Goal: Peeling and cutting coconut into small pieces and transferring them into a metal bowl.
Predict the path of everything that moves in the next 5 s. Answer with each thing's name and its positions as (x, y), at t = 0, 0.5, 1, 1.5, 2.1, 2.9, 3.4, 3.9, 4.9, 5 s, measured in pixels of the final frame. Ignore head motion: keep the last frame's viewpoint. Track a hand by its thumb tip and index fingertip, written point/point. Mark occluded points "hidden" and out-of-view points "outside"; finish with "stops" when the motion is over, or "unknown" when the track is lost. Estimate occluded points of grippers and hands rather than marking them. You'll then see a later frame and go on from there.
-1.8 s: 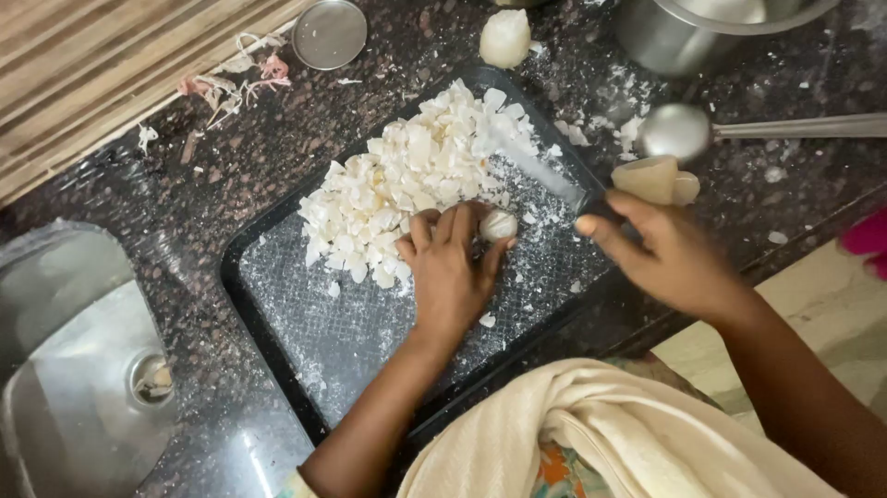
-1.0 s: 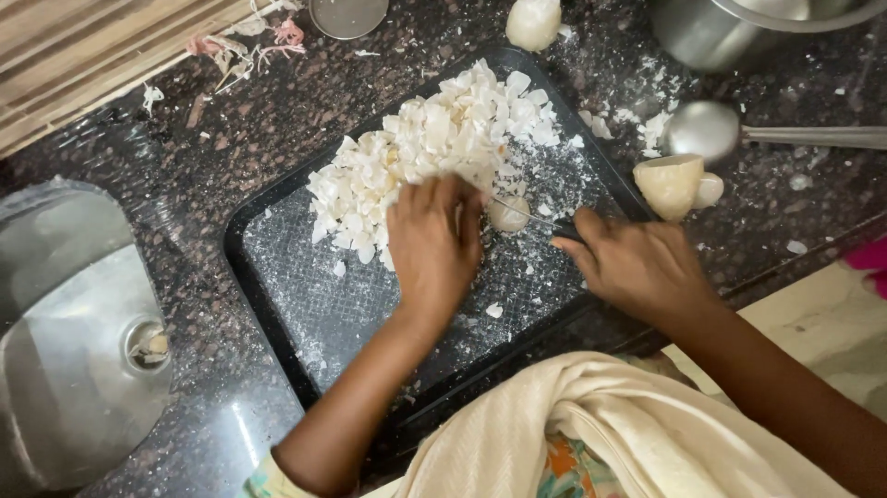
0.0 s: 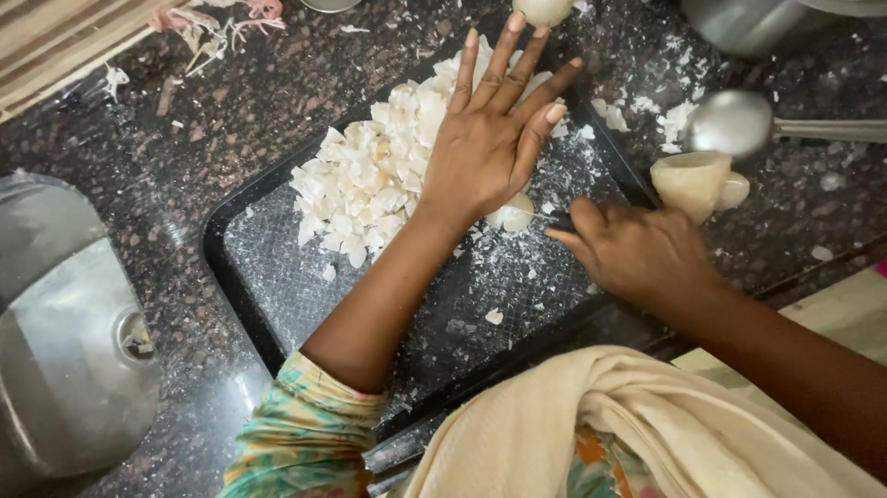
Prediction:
knife with black and blue handle: (549, 217) (549, 212) (552, 210) (558, 214) (562, 206) (547, 204) (553, 197) (570, 218) (546, 237) (545, 234)
small rounded coconut chunk: (511, 212) (511, 212) (511, 212) (511, 212) (511, 212) (511, 212) (511, 212) (534, 207) (523, 213) (523, 211)
left hand: (557, 109)/(578, 59) (540, 108)/(559, 63) (545, 112)/(554, 70) (553, 109)/(561, 69) (558, 106)/(569, 62) (547, 100)/(555, 43) (462, 73)/(495, 2) (502, 220)/(478, 180) (503, 200)/(520, 190) (501, 199)/(517, 187)
right hand: (558, 237)/(600, 232) (573, 235)/(609, 214) (574, 232)/(612, 218) (575, 233)/(613, 216) (610, 180)/(587, 141) (584, 166)/(549, 111) (571, 212)/(585, 178) (595, 252)/(612, 219) (571, 277)/(583, 239) (570, 277)/(583, 238)

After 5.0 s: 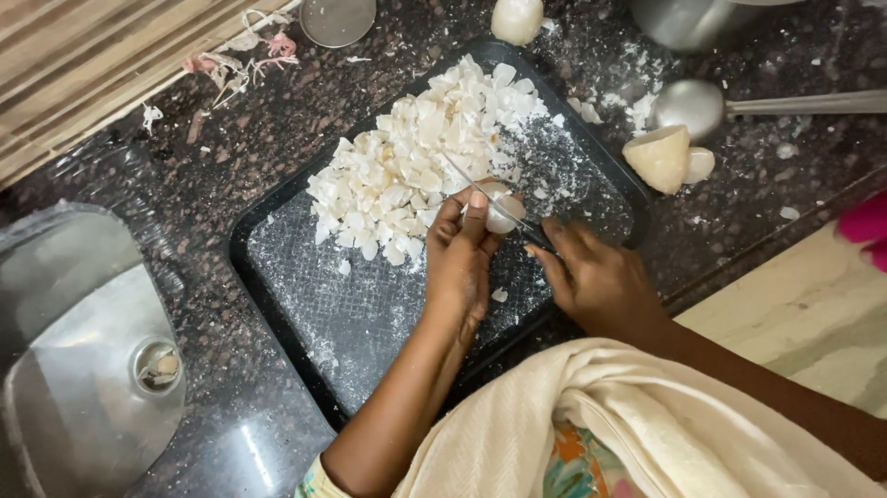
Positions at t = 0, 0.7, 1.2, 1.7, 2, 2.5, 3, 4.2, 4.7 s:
knife with black and blue handle: (516, 220) (514, 228) (517, 220) (526, 212) (549, 165) (494, 160) (487, 170) (504, 167) (520, 164)
right hand: (539, 253)/(548, 221) (535, 257)/(545, 228) (534, 249)/(545, 221) (531, 248)/(530, 252) (534, 205)/(539, 191) (499, 208)/(495, 187) (492, 205)/(504, 188) (503, 200)/(508, 199) (510, 192)/(527, 181)

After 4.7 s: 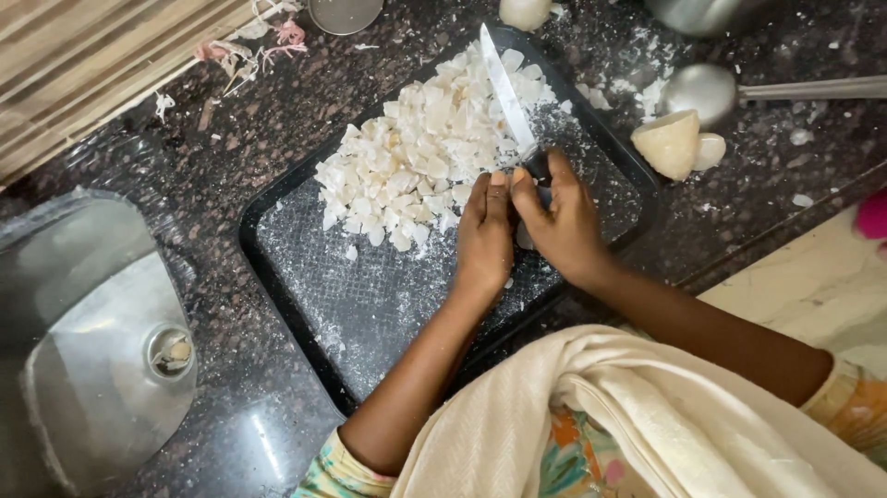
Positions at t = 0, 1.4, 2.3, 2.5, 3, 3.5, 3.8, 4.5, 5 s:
knife with black and blue handle: (529, 149) (534, 146) (558, 167) (559, 180) (544, 196) (543, 193) stops
small rounded coconut chunk: hidden (489, 213) (503, 227) (507, 213) (523, 219) (529, 214) (528, 212) (530, 203) (529, 201)
left hand: (497, 180)/(489, 175) (483, 183)/(483, 165) (500, 237)/(492, 210) (504, 218)/(508, 194) (506, 214)/(519, 196) (514, 219)/(522, 195) (511, 213)/(521, 193) (516, 210)/(524, 185) (512, 206)/(520, 185)
right hand: (519, 178)/(536, 167) (545, 180)/(546, 150) (567, 195)/(558, 178) (556, 206)/(555, 195) (527, 244)/(532, 193) (518, 242)/(531, 209) (523, 237)/(548, 207) (528, 222)/(522, 186) (527, 221)/(543, 186)

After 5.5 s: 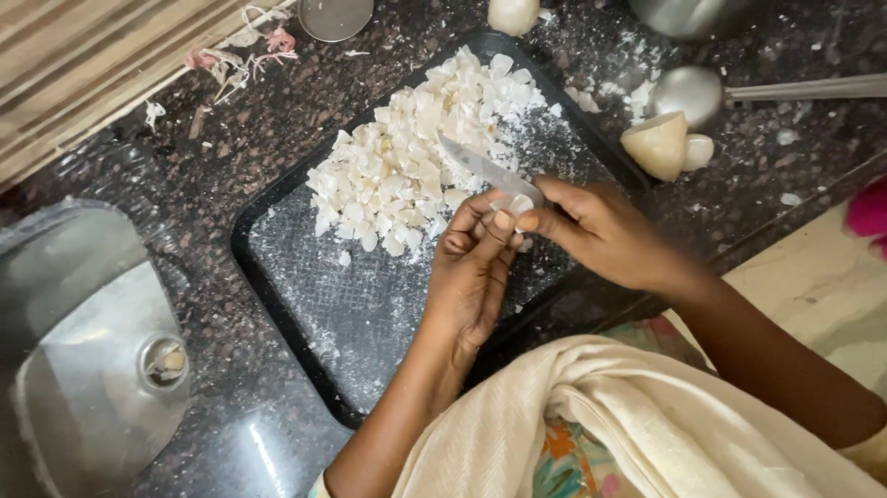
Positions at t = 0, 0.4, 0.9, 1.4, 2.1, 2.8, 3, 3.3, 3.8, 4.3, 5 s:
knife with black and blue handle: (528, 191) (529, 185) (519, 153) (501, 171) (507, 188) (505, 203) (501, 159) (501, 113) (609, 172) (538, 197) (536, 199)
small rounded coconut chunk: (514, 205) (510, 199) (437, 181) (487, 185) (485, 194) (468, 210) hidden hidden hidden hidden hidden
small white coconut piece: (525, 243) (525, 243) (525, 243) (525, 243) (525, 243) (525, 243) (525, 243) (525, 243) (526, 222) (534, 213) (537, 219)
left hand: (504, 216)/(504, 194) (494, 208)/(498, 186) (434, 183)/(430, 168) (470, 197)/(481, 178) (473, 206)/(483, 200) (470, 216)/(474, 196) (436, 193)/(429, 167) (427, 200)/(438, 175) (524, 235)/(519, 208) (522, 225)/(502, 186) (513, 228)/(510, 225)
right hand: (527, 219)/(512, 193) (524, 206)/(530, 186) (508, 173)/(525, 140) (491, 204)/(497, 166) (492, 207)/(498, 198) (490, 221)/(500, 217) (501, 171)/(523, 196) (502, 133)/(521, 169) (602, 190)/(616, 219) (530, 233)/(508, 205) (530, 237)/(508, 225)

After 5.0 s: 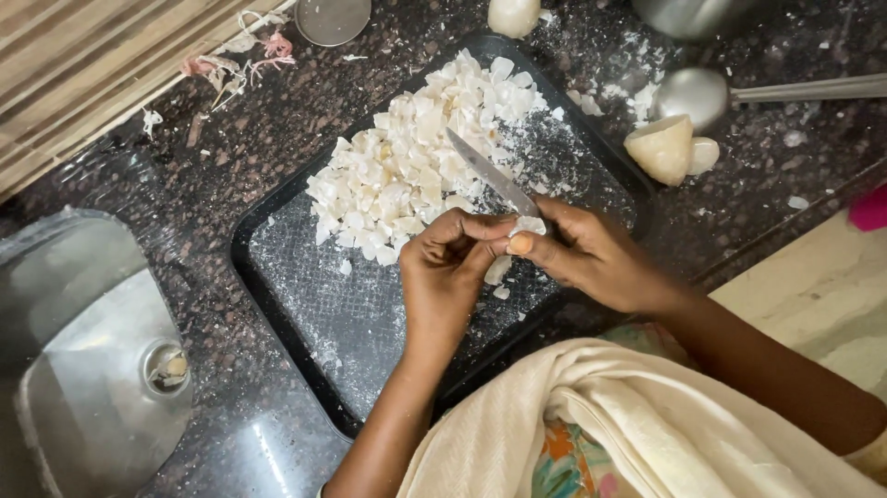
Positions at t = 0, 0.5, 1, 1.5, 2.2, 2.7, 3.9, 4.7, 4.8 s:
knife with black and blue handle: (527, 208) (524, 214) (520, 214) (520, 220) (527, 156) (547, 175) (536, 220) (551, 223) (551, 225)
small white coconut piece: (498, 270) (498, 270) (498, 270) (498, 270) (498, 270) (490, 245) (523, 234) (532, 235) (534, 238)
left hand: (504, 236)/(501, 234) (497, 234)/(497, 234) (496, 239)/(495, 241) (499, 240)/(500, 235) (459, 235)/(460, 220) (507, 266)/(491, 228) (512, 250)/(507, 232) (514, 241)/(521, 231) (514, 242)/(523, 232)
right hand: (521, 245)/(500, 233) (514, 243)/(501, 234) (513, 243)/(509, 251) (517, 240)/(539, 274) (501, 187)/(539, 159) (522, 196)/(545, 193) (525, 242)/(529, 241) (543, 252)/(526, 242) (539, 255)/(524, 242)

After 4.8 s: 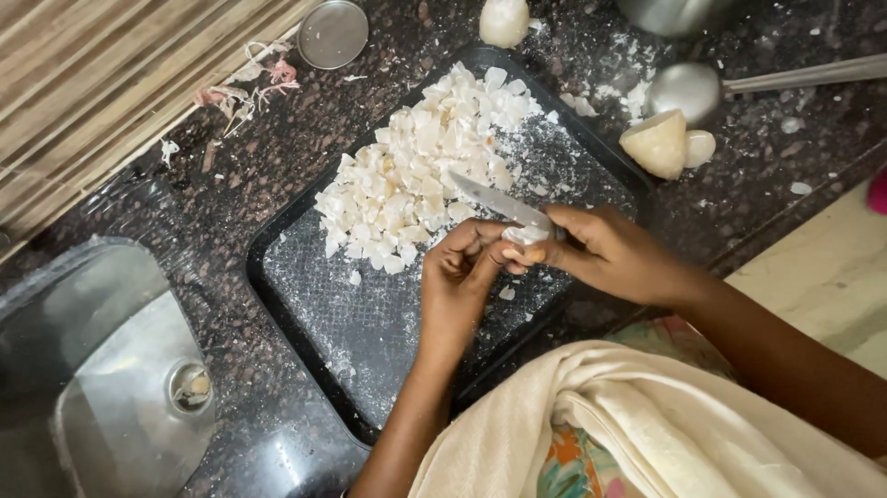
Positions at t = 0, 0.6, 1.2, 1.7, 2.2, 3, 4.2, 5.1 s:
knife with black and blue handle: (545, 223) (539, 228) (534, 231) (523, 241) (535, 184) (509, 210) (522, 228) (533, 215)
small white coconut piece: (527, 237) (533, 241) (529, 240) (497, 228) (464, 216) (502, 230) (506, 237) (516, 225)
left hand: (509, 242)/(518, 231) (517, 241)/(522, 242) (507, 241)/(521, 236) (490, 235)/(492, 212) (461, 217)/(462, 201) (490, 239)/(483, 233) (491, 245)/(488, 237) (462, 217)/(501, 214)
right hand: (534, 253)/(519, 242) (536, 261)/(515, 254) (524, 264)/(509, 238) (513, 265)/(529, 264) (541, 180)/(557, 203) (495, 250)/(482, 227) (506, 264)/(497, 236) (513, 247)/(511, 224)

